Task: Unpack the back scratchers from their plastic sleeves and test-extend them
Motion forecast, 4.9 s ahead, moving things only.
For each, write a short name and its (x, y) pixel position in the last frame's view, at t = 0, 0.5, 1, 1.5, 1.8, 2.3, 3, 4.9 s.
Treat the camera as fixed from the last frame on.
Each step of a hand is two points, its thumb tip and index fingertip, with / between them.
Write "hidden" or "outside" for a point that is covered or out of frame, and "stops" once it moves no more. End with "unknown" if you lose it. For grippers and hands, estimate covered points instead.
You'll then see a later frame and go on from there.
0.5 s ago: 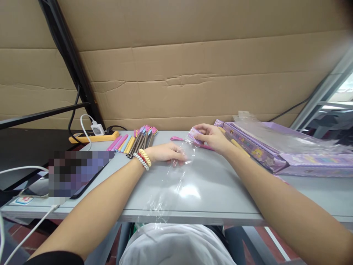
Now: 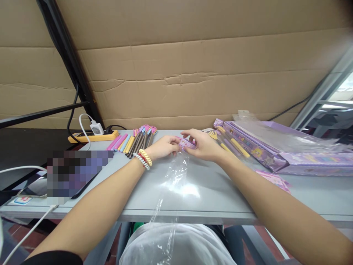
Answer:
clear plastic sleeve: (172, 195) (171, 196) (171, 197) (178, 199) (177, 200) (174, 199) (170, 199) (164, 197)
right hand: (185, 147)/(180, 137) (190, 145)/(180, 137) (195, 141)/(188, 140) (189, 144)/(189, 140) (195, 141)/(191, 139) (190, 145)/(189, 145) (187, 145)/(189, 148) unknown

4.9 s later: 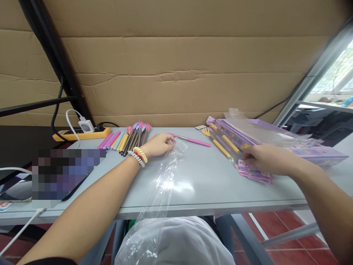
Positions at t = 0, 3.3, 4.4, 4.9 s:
clear plastic sleeve: (160, 193) (160, 192) (161, 188) (171, 191)
left hand: (173, 148)/(175, 145) (152, 139)/(139, 140) (180, 153)/(175, 156) (136, 128)/(122, 128)

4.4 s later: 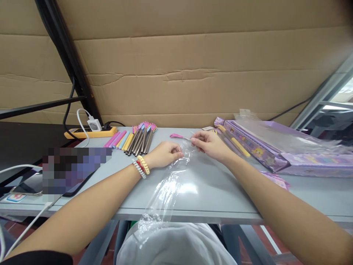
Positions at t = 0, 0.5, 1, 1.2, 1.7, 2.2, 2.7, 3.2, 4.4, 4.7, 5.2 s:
clear plastic sleeve: (164, 190) (174, 194) (174, 194) (175, 194) (174, 196) (174, 195) (192, 194) (204, 193) (187, 155) (175, 142) (202, 112)
left hand: (184, 155)/(180, 158) (141, 127)/(127, 128) (109, 134)/(99, 138) (108, 136)/(100, 139) (127, 130)/(117, 132) (161, 127)/(152, 134) (186, 146)/(184, 149) (181, 142)/(179, 148) (172, 134)/(170, 135) (162, 125)/(164, 131) (174, 134)/(170, 134)
right hand: (190, 139)/(191, 141) (192, 142)/(193, 145) (191, 145)/(192, 147) (191, 146)/(192, 148) (191, 146)/(193, 149) (190, 147)/(191, 149) (183, 147)/(187, 146) (184, 149)/(186, 147) (181, 160)/(181, 138) (189, 159)/(177, 137) (205, 139)/(200, 125)

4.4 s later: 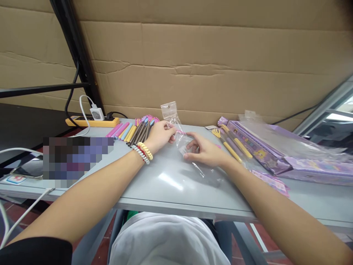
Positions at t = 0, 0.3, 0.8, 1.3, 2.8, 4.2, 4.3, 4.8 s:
pink telescopic back scratcher: (193, 137) (193, 137) (193, 137) (193, 137) (193, 137) (191, 139) (190, 137) (185, 131)
clear plastic sleeve: (190, 151) (179, 137) (209, 109) (275, 115) (272, 133) hidden hidden hidden
left hand: (176, 129)/(175, 130) (167, 119)/(168, 125) (179, 130)/(175, 129) (186, 159)/(184, 152) (183, 160)/(181, 156) (189, 149)/(180, 150) (189, 148)/(177, 149) (177, 136)/(177, 138)
right hand: (183, 156)/(185, 134) (191, 156)/(181, 133) (209, 136)/(205, 122) (280, 123)/(280, 120) (253, 121)/(253, 118) (184, 133)/(190, 137) (185, 132)/(191, 135) (200, 121)/(199, 127)

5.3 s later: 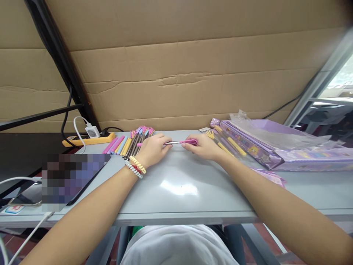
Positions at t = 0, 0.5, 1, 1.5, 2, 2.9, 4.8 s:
pink telescopic back scratcher: (170, 144) (166, 144) (166, 143) (167, 145) (169, 143) (178, 131) (184, 124)
left hand: (170, 145)/(171, 144) (169, 145)/(174, 145) (175, 144)/(174, 145) (178, 143)/(177, 145) (177, 143)/(176, 143) (167, 136)/(162, 140) (127, 124)/(124, 128)
right hand: (182, 145)/(187, 149) (182, 146)/(188, 154) (182, 137)/(185, 139) (184, 134)/(185, 151) (184, 131)/(186, 141) unknown

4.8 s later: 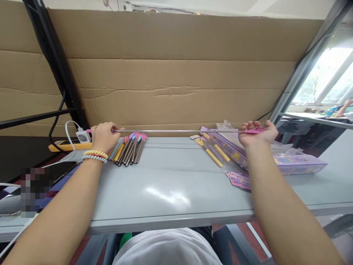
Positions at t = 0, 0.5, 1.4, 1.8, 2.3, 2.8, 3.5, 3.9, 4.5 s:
pink telescopic back scratcher: (175, 131) (178, 131) (160, 143) (162, 145) (165, 139) (188, 125) (183, 128) (178, 127) (176, 129)
left hand: (121, 129)/(117, 133) (133, 137)/(130, 139) (160, 145)/(156, 144) (165, 145)/(164, 149) (167, 141)/(164, 145) (121, 126)/(123, 128) (119, 129)/(119, 130) (117, 130)/(116, 129) (129, 135)/(121, 139)
right hand: (268, 122)/(260, 123) (253, 119)/(246, 116) (184, 127)/(172, 136) (184, 133)/(177, 141) (181, 128)/(177, 134) (279, 113)/(272, 124) unknown

